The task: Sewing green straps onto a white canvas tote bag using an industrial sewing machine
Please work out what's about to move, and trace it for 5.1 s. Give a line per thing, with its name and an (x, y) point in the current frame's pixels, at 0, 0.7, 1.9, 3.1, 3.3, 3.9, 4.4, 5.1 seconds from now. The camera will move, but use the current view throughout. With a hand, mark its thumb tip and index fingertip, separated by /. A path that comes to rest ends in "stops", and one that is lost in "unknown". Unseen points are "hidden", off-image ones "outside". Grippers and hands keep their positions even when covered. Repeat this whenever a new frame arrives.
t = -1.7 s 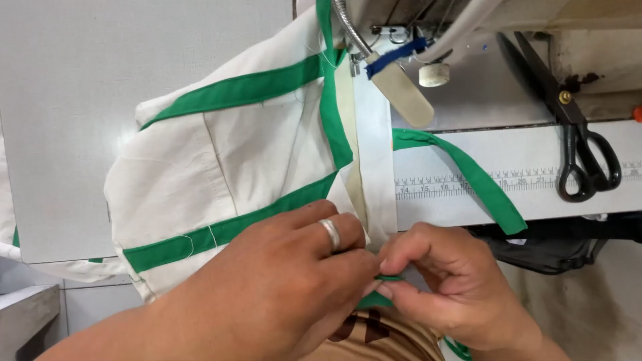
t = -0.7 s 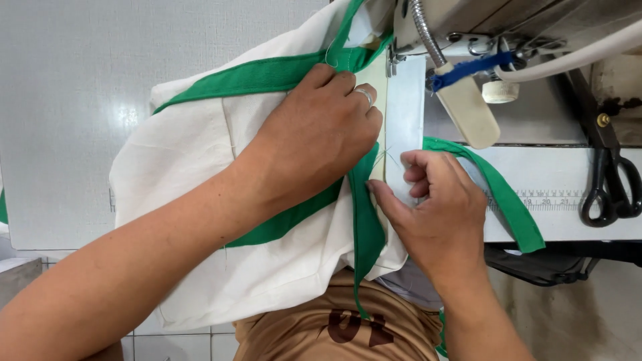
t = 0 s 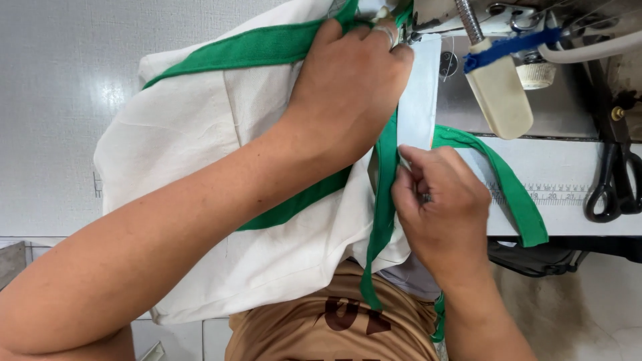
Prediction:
left hand: (377, 72)/(390, 74) (389, 144)/(384, 109) (385, 139)/(372, 116) (401, 146)/(380, 117) (396, 148)/(382, 115) (397, 149)/(386, 114) (396, 154)/(385, 118) (392, 155)/(377, 118)
right hand: (410, 168)/(402, 153) (414, 172)/(410, 152) (422, 180)/(419, 156) (406, 188)/(397, 160) (404, 188)/(397, 161) (405, 188)/(398, 161) (403, 190)/(397, 165) (423, 188)/(421, 168)

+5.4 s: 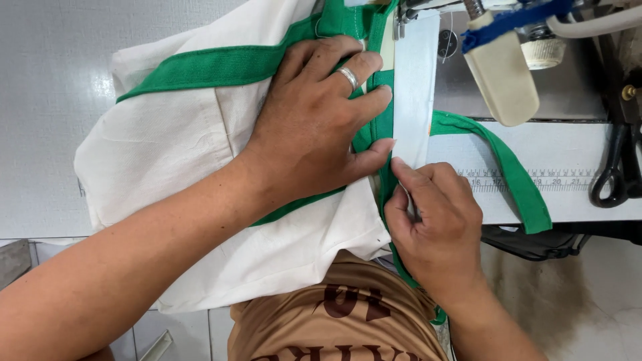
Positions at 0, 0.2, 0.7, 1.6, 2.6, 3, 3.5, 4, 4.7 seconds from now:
white canvas tote bag with green straps: (258, 148) (253, 149) (253, 150) (254, 137) (255, 126) (244, 149) (240, 157) (247, 165) (244, 164)
left hand: (387, 141)/(376, 101) (389, 148)/(376, 102) (390, 145)/(394, 99) (388, 124)/(396, 74) (373, 216)/(375, 160) (371, 236)/(340, 228) (343, 238)/(335, 213) (365, 256)/(357, 248) (357, 229)/(357, 227)
right hand: (409, 188)/(396, 162) (404, 188)/(391, 163) (405, 144)/(419, 116) (407, 135)/(415, 84) (413, 138)/(399, 119) (422, 245)/(401, 227) (388, 280)/(374, 276) (375, 281)/(372, 285) (379, 297)/(368, 292)

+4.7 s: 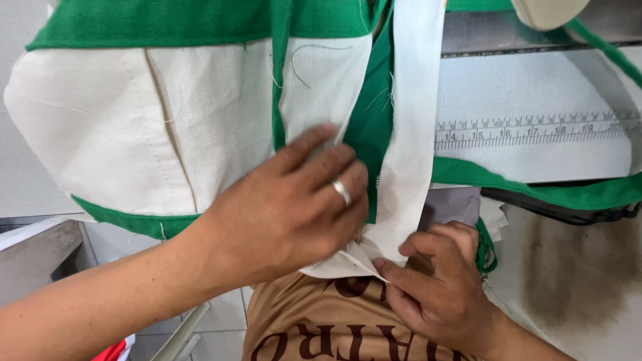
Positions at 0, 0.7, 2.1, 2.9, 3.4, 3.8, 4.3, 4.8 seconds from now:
white canvas tote bag with green straps: (226, 125) (221, 114) (222, 106) (222, 105) (227, 109) (232, 108) (233, 95) (234, 88)
left hand: (354, 192)/(356, 190) (352, 141)/(351, 115) (359, 115)/(357, 130) (377, 117)/(415, 34) (395, 107)/(391, 33) (397, 108)/(398, 11) (403, 92)/outside (400, 88)/outside
right hand: (390, 267)/(377, 262) (405, 120)/(416, 109) (408, 149)/(398, 128) (406, 156)/(388, 126) (384, 169)/(386, 152) (401, 72)/(410, 14) (406, 59)/outside (406, 43)/outside

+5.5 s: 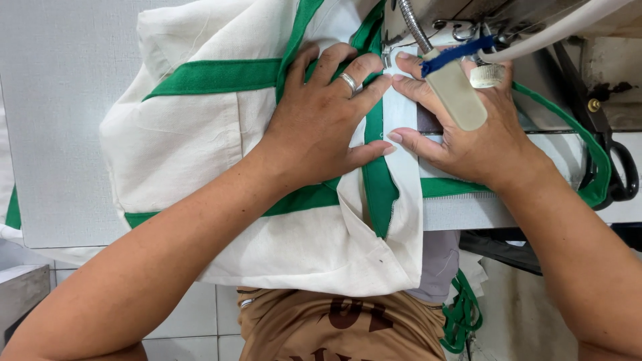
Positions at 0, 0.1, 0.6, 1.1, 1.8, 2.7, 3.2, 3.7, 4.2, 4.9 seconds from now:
white canvas tote bag with green straps: (271, 138) (271, 136) (270, 130) (269, 119) (275, 132) (269, 155) (264, 154) (271, 155) (270, 152) (265, 147)
left hand: (389, 148)/(388, 80) (390, 146)/(387, 78) (392, 142)/(382, 86) (387, 131)/(370, 82) (350, 180)/(326, 206) (368, 208)/(359, 203) (359, 197)/(359, 205) (386, 215)/(363, 204) (380, 194)/(394, 177) (370, 197)/(388, 174)
right hand: (394, 132)/(395, 77) (396, 134)/(397, 76) (393, 135)/(398, 71) (396, 131)/(401, 56) (378, 285)/(378, 249) (392, 213)/(410, 220) (414, 222)/(415, 213) (400, 218)/(393, 207) (396, 227)/(389, 210) (399, 173)/(394, 135)

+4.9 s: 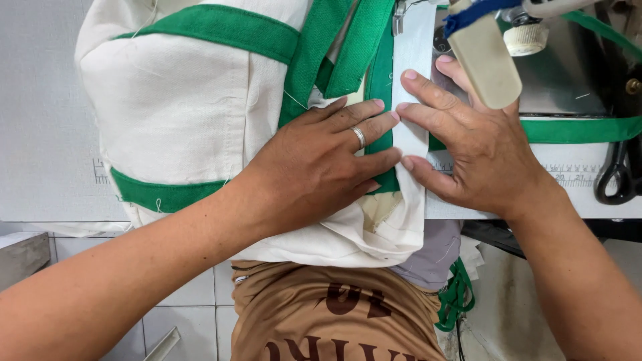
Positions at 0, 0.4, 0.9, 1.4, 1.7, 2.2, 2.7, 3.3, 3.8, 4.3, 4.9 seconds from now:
white canvas tote bag with green straps: (253, 118) (245, 100) (245, 82) (244, 72) (243, 69) (239, 56) (239, 55) (242, 32) (238, 27) (239, 31) (235, 35)
left hand: (370, 180)/(392, 155) (367, 178)/(377, 136) (372, 162)/(396, 76) (370, 142)/(393, 51) (375, 134)/(393, 40) (369, 114)/(392, 42) (370, 102)/(385, 53) (368, 95)/(376, 65) (366, 98)/(372, 71) (396, 66)/(381, 61) (381, 49)/(381, 46)
right hand: (403, 154)/(400, 110) (393, 170)/(404, 104) (394, 154)/(408, 81) (394, 140)/(407, 60) (398, 132)/(408, 45) (400, 118)/(411, 26) (400, 106)/(409, 34) (401, 123)/(409, 106) (426, 96)/(434, 117) (432, 94)/(434, 114) (405, 52)/(418, 61)

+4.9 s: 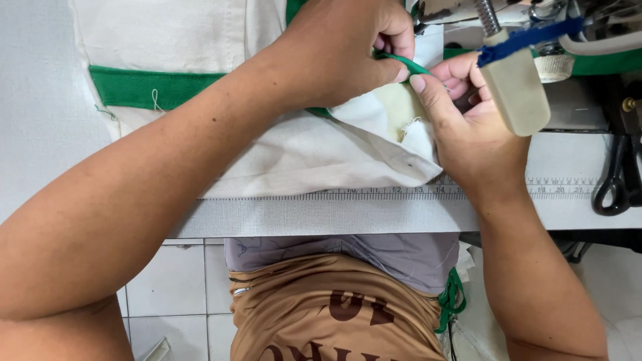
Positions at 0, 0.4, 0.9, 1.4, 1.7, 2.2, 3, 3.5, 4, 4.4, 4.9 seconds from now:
white canvas tote bag with green straps: (251, 52) (250, 52) (251, 57) (256, 56) (258, 59) (259, 58) (251, 47) (252, 38) (258, 25) (276, 62) (278, 90)
left hand: (397, 69)/(397, 66) (398, 70)/(401, 68) (401, 69)/(381, 90) (389, 140)/(376, 123) (387, 146)/(380, 119) (389, 142)/(395, 106) (384, 129)/(405, 78) (385, 112)/(402, 72) (328, 113)/(300, 121) (384, 145)/(366, 152) (404, 219)/(372, 147)
right hand: (422, 73)/(435, 83) (431, 72)/(435, 81) (415, 88)/(422, 100) (430, 113)/(441, 110) (433, 121)/(428, 116) (413, 150)/(404, 143) (413, 113)/(417, 80) (415, 103)/(422, 63) (422, 95)/(417, 72) (376, 206)/(389, 196) (420, 202)/(417, 200)

